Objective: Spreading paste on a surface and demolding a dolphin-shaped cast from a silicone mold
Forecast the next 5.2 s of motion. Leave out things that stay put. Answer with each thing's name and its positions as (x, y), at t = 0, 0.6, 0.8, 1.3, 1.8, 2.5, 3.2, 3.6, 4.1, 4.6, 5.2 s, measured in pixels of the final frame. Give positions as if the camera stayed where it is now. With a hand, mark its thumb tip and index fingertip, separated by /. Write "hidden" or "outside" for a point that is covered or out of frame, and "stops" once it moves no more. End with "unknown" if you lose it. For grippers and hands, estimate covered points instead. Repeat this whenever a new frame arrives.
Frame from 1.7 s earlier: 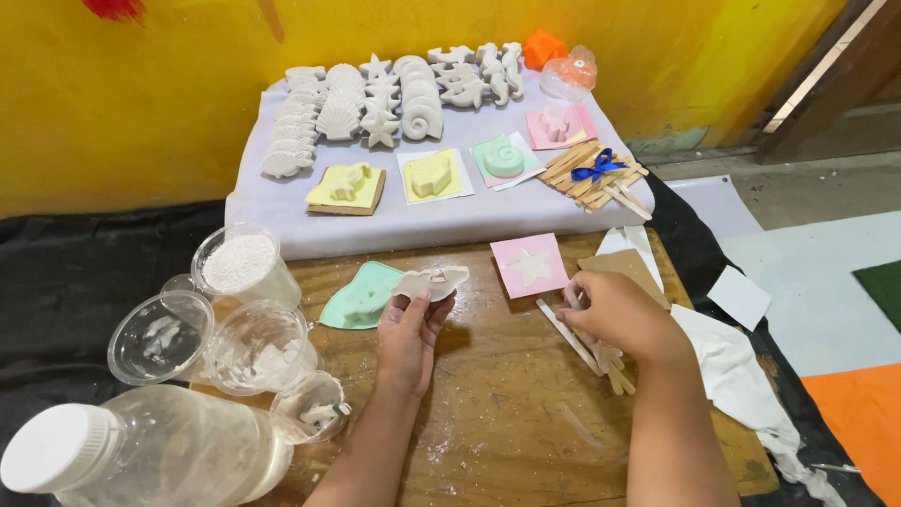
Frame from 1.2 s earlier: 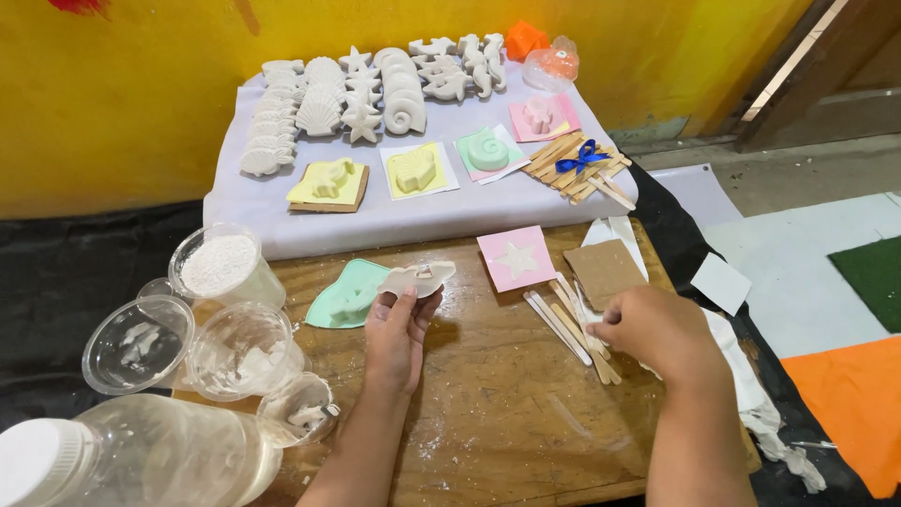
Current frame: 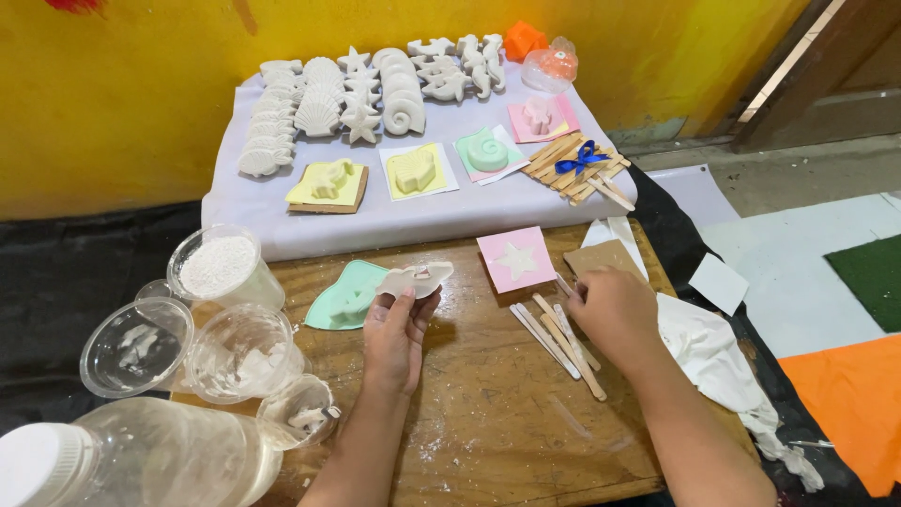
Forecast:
white plaster dolphin cast: (415, 279) (413, 278) (414, 278) (413, 278) (413, 277) (412, 278) (416, 278) (407, 273) (414, 275) (421, 274) (439, 289)
pale wooden popsicle stick: (570, 292) (602, 293) (603, 304) (591, 347) hidden hidden hidden hidden hidden hidden hidden
thin plaster-coated wooden stick: (549, 338) (549, 338) (549, 338) (549, 338) (539, 322) (630, 339) (538, 299) (471, 276) hidden hidden (482, 264)
left hand: (408, 290)/(407, 276) (407, 293)/(404, 279) (408, 290)/(405, 278) (407, 290)/(406, 281) (407, 289)/(406, 275) (406, 290)/(403, 277) (410, 289)/(408, 279) (401, 283)/(400, 274) (407, 285)/(405, 274) (416, 288)/(409, 271) (436, 294)/(432, 274)
right hand: (573, 297)/(580, 306) (611, 289)/(593, 277) (599, 315)/(589, 290) (589, 344)/(598, 367) (550, 352)/(543, 344) (629, 319)/(604, 303) (540, 290)/(535, 315) (481, 266)/(478, 303) (487, 278)/(494, 319) (481, 288)/(498, 319) (528, 258)/(492, 258)

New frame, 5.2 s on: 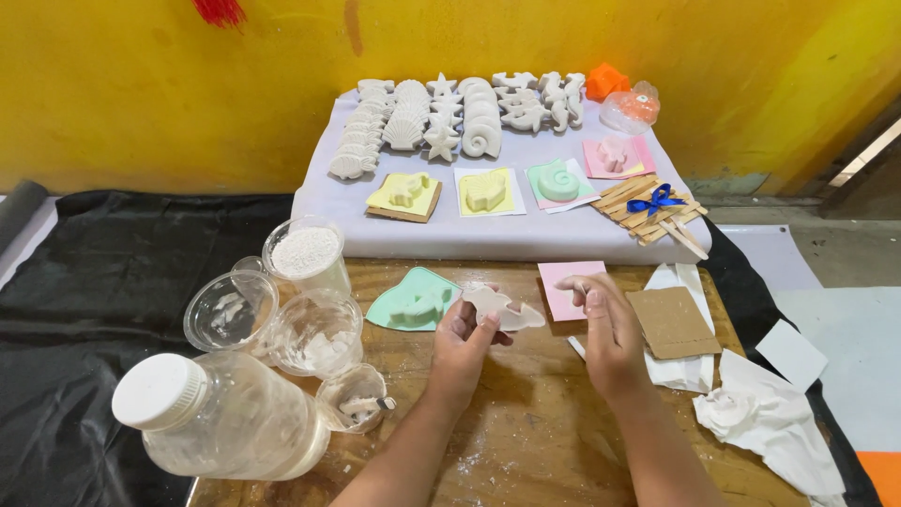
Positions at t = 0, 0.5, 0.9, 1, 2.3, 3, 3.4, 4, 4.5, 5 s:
white plaster dolphin cast: (500, 308) (511, 331) (514, 331) (513, 331) (518, 338) (512, 327) (502, 327) (502, 323) (485, 312) (484, 311)
thin plaster-coated wooden stick: (567, 286) (544, 308) (541, 314) (540, 314) (542, 322) (551, 353) (569, 346) (547, 324) (503, 340) (506, 335)
left hand: (497, 312)/(494, 292) (518, 334)/(524, 309) (529, 337)/(525, 309) (530, 336)/(525, 307) (531, 344)/(527, 315) (518, 335)/(521, 306) (509, 329)/(508, 309) (503, 329)/(497, 314) (491, 335)/(478, 316) (492, 329)/(478, 315)
right hand: (598, 291)/(559, 286) (545, 307)/(537, 306) (546, 315)/(537, 316) (548, 317)/(538, 324) (545, 321)/(541, 334) (538, 332)/(526, 340) (525, 340)/(537, 340) (554, 336)/(541, 331) (505, 355)/(509, 350) (507, 352)/(517, 348)

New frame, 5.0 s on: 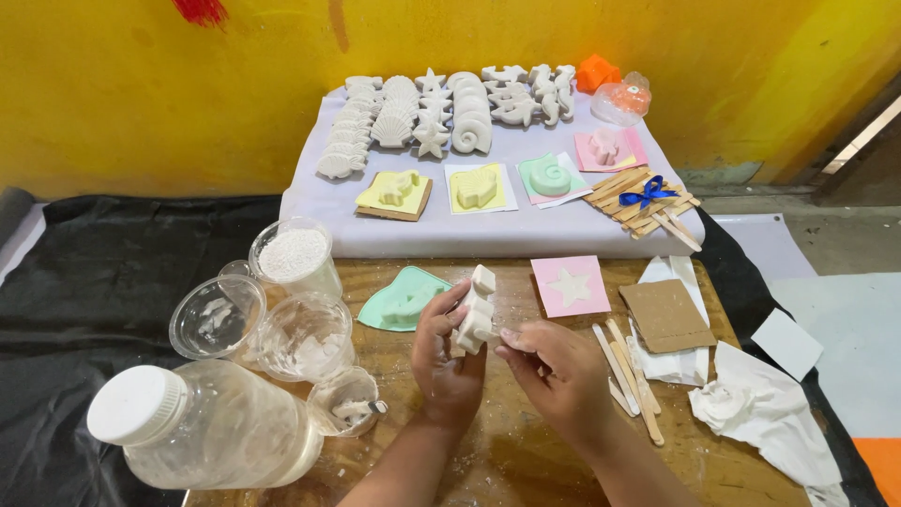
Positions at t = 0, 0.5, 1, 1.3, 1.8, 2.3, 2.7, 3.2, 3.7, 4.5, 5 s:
white plaster dolphin cast: (476, 311) (476, 311) (486, 306) (483, 304) (488, 289) (490, 293) (494, 293) (494, 293) (494, 293) (551, 279) (501, 296)
thin plaster-coated wooden stick: (498, 335) (504, 325) (496, 323) (513, 308) (517, 304) (511, 304) (507, 313) (523, 294) (541, 302) (606, 281) (554, 296)
left hand: (484, 329)/(469, 315) (485, 328)/(468, 315) (492, 321)/(469, 289) (450, 299)/(465, 287) (469, 304)/(465, 270) (479, 308)/(470, 280) (483, 311)/(475, 281) (480, 309)/(473, 282) (483, 311)/(472, 283) (509, 325)/(485, 293) (496, 313)/(493, 297)
right hand: (500, 353)/(510, 348) (509, 342)/(516, 333) (511, 338)/(508, 326) (522, 321)/(518, 316) (526, 323)/(520, 310) (523, 320)/(519, 310) (515, 327)/(516, 323) (534, 314)/(535, 308) (517, 324)/(532, 311) (567, 288)/(575, 276) (522, 309)/(525, 291)

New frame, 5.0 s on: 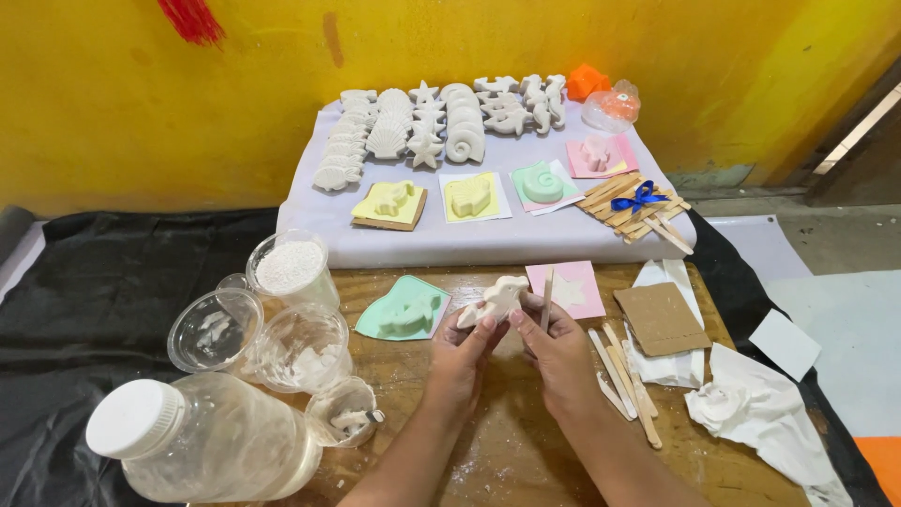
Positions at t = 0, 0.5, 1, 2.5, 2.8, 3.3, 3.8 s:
white plaster dolphin cast: (494, 301) (495, 304) (499, 310) (507, 309) (506, 310) (465, 286) (479, 293)
thin plaster-coated wooden stick: (546, 300) (553, 292) (560, 296) (538, 301) (543, 305) (502, 338) (507, 353)
left hand: (490, 318)/(487, 302) (485, 320)/(497, 310) (485, 324)/(496, 303) (491, 324)/(494, 306) (495, 329)/(498, 303) (459, 309)/(453, 285) (478, 314)/(475, 293)
right hand: (515, 314)/(518, 296) (524, 305)/(522, 307) (529, 308)/(531, 309) (504, 337)/(514, 295) (503, 339)/(514, 293) (531, 347)/(521, 348) (493, 326)/(505, 267)

